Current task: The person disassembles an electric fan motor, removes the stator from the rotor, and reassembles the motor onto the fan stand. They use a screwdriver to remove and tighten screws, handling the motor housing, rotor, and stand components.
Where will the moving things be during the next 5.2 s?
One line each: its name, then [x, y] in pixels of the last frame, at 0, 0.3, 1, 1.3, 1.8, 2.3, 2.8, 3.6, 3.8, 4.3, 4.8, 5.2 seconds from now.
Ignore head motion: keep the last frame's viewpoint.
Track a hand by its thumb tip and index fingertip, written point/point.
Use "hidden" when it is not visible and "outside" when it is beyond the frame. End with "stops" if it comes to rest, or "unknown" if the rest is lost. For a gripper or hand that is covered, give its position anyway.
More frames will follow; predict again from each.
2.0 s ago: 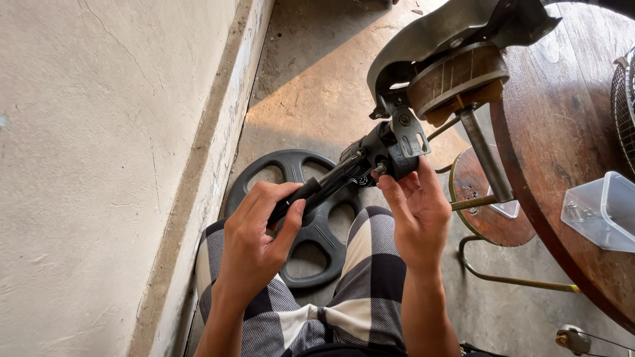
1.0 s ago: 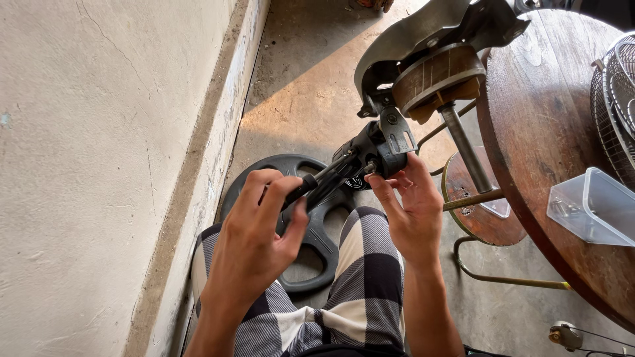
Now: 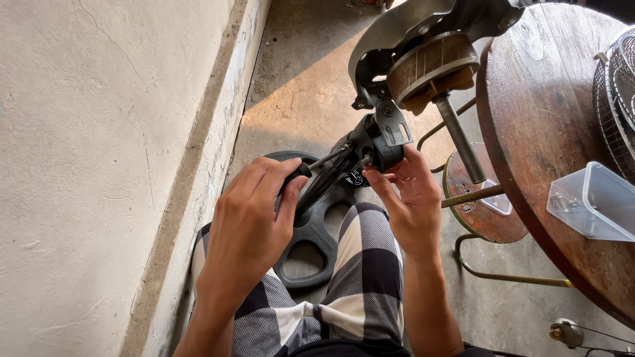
fan motor head on stand: [425, 73] [424, 73] [426, 73] [426, 73] [429, 77] [439, 93] [439, 93] [437, 94] [438, 92] [432, 93] [431, 94] [428, 91]
right hand: [369, 176]/[380, 149] [369, 175]/[381, 148] [369, 175]/[380, 149] [370, 175]/[379, 150] [369, 178]/[383, 150] [367, 188]/[381, 155] [365, 188]/[379, 169] [364, 188]/[381, 159] stops

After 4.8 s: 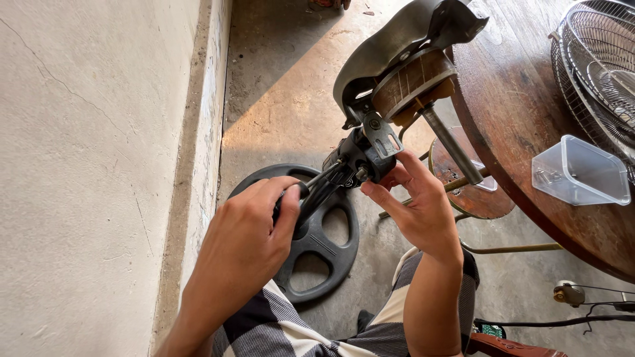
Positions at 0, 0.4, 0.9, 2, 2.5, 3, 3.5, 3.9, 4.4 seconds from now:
left hand: [301, 187]/[298, 182] [303, 207]/[298, 177] [296, 212]/[296, 179] [306, 201]/[289, 200] [301, 197]/[285, 209] [303, 195]/[283, 213] [306, 204]/[286, 203] [303, 203]/[286, 186] [308, 211]/[290, 195]

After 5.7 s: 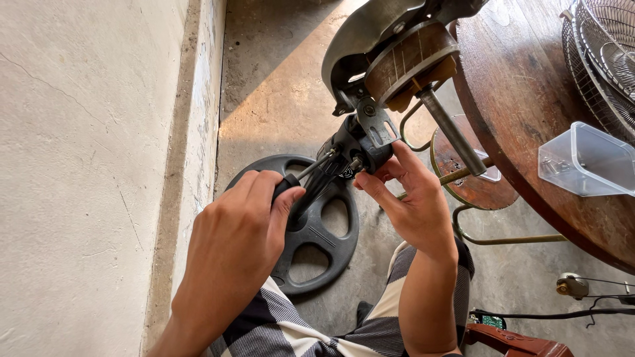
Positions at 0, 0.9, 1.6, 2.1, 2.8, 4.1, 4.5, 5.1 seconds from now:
left hand: [295, 193]/[276, 198] [297, 201]/[276, 184] [290, 202]/[271, 186] [296, 192]/[273, 200] [288, 196]/[271, 189] [284, 189]/[265, 194] [281, 189]/[267, 188] [280, 183]/[260, 201]
right hand: [360, 181]/[366, 159] [359, 179]/[365, 158] [366, 181]/[368, 163] [371, 170]/[370, 162] stops

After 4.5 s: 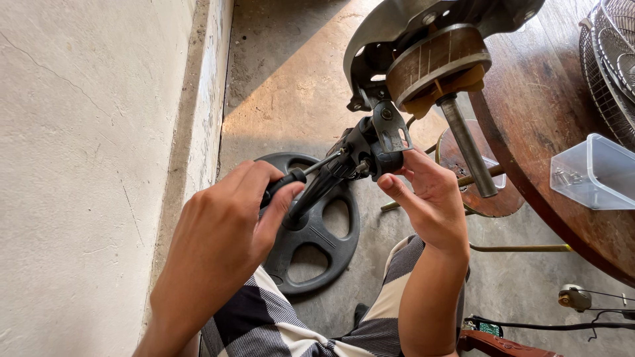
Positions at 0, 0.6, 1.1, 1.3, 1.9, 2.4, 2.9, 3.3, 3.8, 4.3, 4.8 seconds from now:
black-handled screwdriver: [295, 177] [299, 177] [297, 176] [301, 178] [296, 177] [300, 177] [291, 172] [288, 178] [291, 185] [263, 189] [267, 198]
left hand: [293, 188]/[278, 187] [292, 183]/[270, 200] [298, 185]/[283, 189] [291, 189]/[274, 206] [299, 189]/[274, 196] [297, 192]/[278, 192] [292, 186]/[276, 179] [283, 165]/[274, 165] [269, 162]/[266, 168] [255, 209]/[240, 182] [259, 226]/[241, 209]
right hand: [379, 179]/[380, 168] [379, 178]/[380, 169] [388, 178]/[377, 160] [383, 182]/[375, 171] [368, 193]/[360, 156] [368, 192]/[362, 161] [367, 194]/[360, 158] [377, 207]/[379, 196] [307, 211]/[311, 194] [281, 182]/[283, 172] [277, 192]/[280, 177]

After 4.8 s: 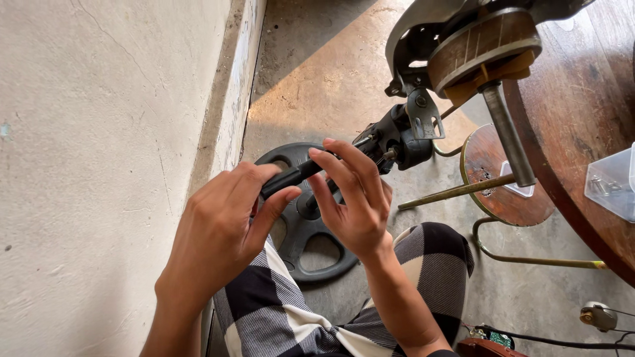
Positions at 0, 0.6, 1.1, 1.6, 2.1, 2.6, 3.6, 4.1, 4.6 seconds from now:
left hand: [294, 196]/[277, 179] [295, 203]/[275, 186] [286, 201]/[271, 177] [284, 208]/[270, 172] [287, 202]/[268, 182] [284, 197]/[268, 191] [282, 198]/[265, 174] [287, 199]/[269, 174] [295, 212]/[270, 177]

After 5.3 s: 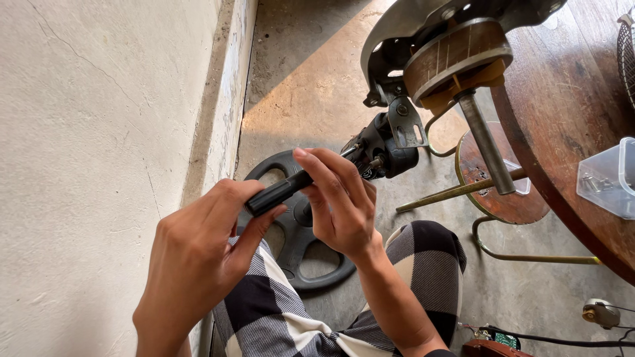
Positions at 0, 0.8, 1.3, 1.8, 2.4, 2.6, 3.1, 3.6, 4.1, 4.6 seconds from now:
left hand: [275, 215]/[258, 197] [271, 218]/[261, 190] [278, 216]/[249, 185] [278, 207]/[255, 195] [271, 201]/[255, 206] [276, 210]/[254, 187] [276, 201]/[262, 201] [273, 210]/[264, 178] [278, 200]/[260, 196] [274, 201]/[253, 183]
right hand: [299, 179]/[303, 154] [301, 178]/[299, 156] [298, 179]/[298, 159] [294, 179]/[304, 161] [285, 192]/[298, 171] [290, 190]/[293, 165] [300, 176]/[309, 160] [302, 174]/[305, 152] [299, 176]/[303, 159] [292, 182]/[297, 156]

